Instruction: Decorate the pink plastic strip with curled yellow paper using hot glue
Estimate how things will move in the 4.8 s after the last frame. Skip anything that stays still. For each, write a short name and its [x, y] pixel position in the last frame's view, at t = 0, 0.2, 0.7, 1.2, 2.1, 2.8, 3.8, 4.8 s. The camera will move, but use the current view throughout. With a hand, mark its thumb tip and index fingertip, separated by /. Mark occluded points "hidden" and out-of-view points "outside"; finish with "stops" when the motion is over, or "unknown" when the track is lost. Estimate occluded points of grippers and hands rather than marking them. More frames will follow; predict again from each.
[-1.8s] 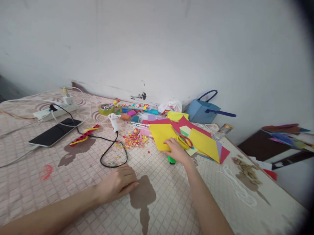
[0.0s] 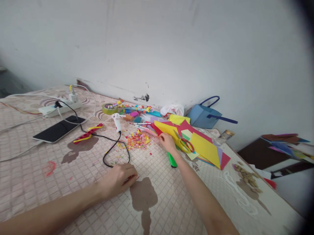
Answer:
yellow paper strip: hidden [159, 135] [155, 141] [143, 157] [142, 153] [130, 147] [139, 163] [135, 163]
small yellow paper scrap: hidden hidden hidden [145, 182] [145, 182] [145, 184] [150, 148] [150, 148]
pink paper square: [150, 131] [157, 125] [148, 144] stops
left hand: [136, 175]/[135, 181] [136, 175]/[135, 181] [136, 175]/[135, 182] [135, 168]/[134, 173] [134, 165]/[136, 166] [126, 153]/[129, 148] [138, 168]/[136, 169] [138, 163]/[134, 169]
right hand: [161, 139]/[159, 139] [167, 135]/[165, 136] [162, 142]/[161, 144] [150, 158]/[151, 158] [147, 164]/[143, 166] [146, 187]/[146, 182] [140, 158]/[141, 162] [145, 155]/[140, 162]

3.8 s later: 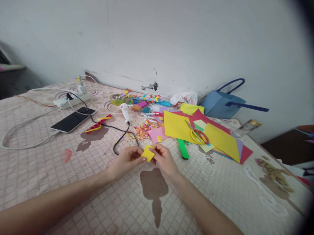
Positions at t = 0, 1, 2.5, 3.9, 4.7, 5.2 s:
yellow paper strip: [148, 153] [144, 154] [145, 151] [142, 154] [141, 150] [141, 155]
left hand: [147, 159]/[145, 160] [147, 154]/[144, 160] [146, 154]/[142, 159] [143, 148]/[140, 155] [142, 146]/[138, 151] [143, 149]/[138, 153]
right hand: [149, 149]/[150, 153] [154, 146]/[149, 153] [152, 148]/[152, 154] [145, 156]/[150, 161] [148, 152]/[146, 156] [195, 136]/[202, 134]

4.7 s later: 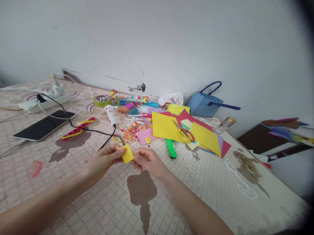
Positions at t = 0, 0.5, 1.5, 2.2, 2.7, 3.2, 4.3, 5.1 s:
red and yellow scissors: [184, 133] [182, 132] [141, 155] [136, 164] [133, 169] stops
yellow paper strip: [127, 154] [127, 159] [127, 172] [116, 135] [115, 133] [117, 136] [116, 140] [115, 143]
left hand: [128, 149]/[124, 155] [129, 153]/[124, 158] [133, 159]/[128, 168] [118, 137]/[116, 139] [116, 135]/[114, 140] [117, 138]/[116, 141] [118, 146]/[115, 149] [116, 149]/[113, 151]
right hand: [134, 156]/[133, 160] [182, 135]/[188, 133] [131, 162]/[138, 157] [147, 156]/[127, 174] [143, 158]/[126, 181] [144, 156]/[125, 180] [143, 157]/[130, 182] [142, 159]/[131, 184]

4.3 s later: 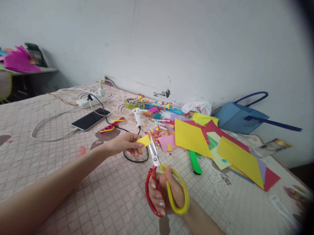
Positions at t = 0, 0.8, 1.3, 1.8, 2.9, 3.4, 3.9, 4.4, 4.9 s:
red and yellow scissors: [162, 175] [160, 176] [169, 163] hidden [173, 159] stops
yellow paper strip: [144, 141] [143, 144] [151, 169] [149, 150] [158, 167] [155, 166] stops
left hand: [146, 147]/[142, 149] [144, 150]/[140, 151] [155, 171]/[150, 179] [152, 151]/[148, 154] [160, 171]/[156, 171] [158, 166]/[153, 158] [160, 170]/[156, 173] [159, 168]/[154, 175] [158, 164]/[152, 172]
right hand: [169, 164]/[154, 186] [166, 166]/[155, 189] [155, 167]/[160, 167] unknown

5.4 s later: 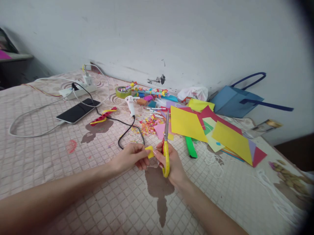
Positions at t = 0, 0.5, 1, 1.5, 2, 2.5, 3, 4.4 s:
red and yellow scissors: [166, 147] [167, 147] [166, 149] [166, 149] [167, 148] [167, 148] [165, 150] [166, 155]
yellow paper strip: [150, 152] [151, 153] [149, 154] [150, 156] [150, 155] [151, 157] [149, 154] [143, 135]
left hand: [153, 151]/[148, 160] [151, 153]/[153, 150] [153, 151]/[150, 153] [154, 156]/[148, 160] [154, 158]/[148, 162] [154, 160]/[150, 163] [153, 155]/[148, 160] [143, 137]/[141, 140]
right hand: [154, 151]/[159, 149] [156, 152]/[158, 151] [153, 153]/[157, 152] [154, 153]/[158, 151] [154, 152]/[157, 151] [154, 152]/[158, 149] [153, 153]/[158, 150] [166, 149]/[154, 155]

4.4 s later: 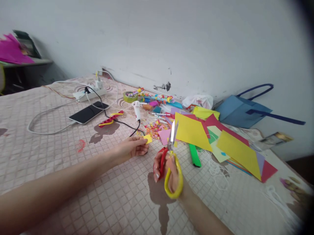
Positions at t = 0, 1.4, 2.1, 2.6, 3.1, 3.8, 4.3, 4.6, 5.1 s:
red and yellow scissors: [170, 161] [159, 170] [159, 171] [158, 172] [158, 172] [175, 149] [175, 147] [179, 147] [179, 147]
yellow paper strip: [148, 139] [146, 134] [146, 135] [146, 136] [147, 137] [149, 144] [150, 146] stops
left hand: [148, 141]/[146, 144] [146, 136]/[144, 139] [147, 137]/[143, 140] [146, 138]/[143, 140] [147, 140]/[144, 142] [151, 146]/[146, 148] [151, 148]/[146, 150] stops
right hand: [170, 155]/[158, 160] [165, 158]/[146, 178] [162, 160]/[151, 179] [164, 160]/[151, 181] [164, 160]/[151, 180] [174, 151]/[177, 145] [180, 150]/[184, 147] [195, 147]/[197, 148] [195, 146]/[197, 150]

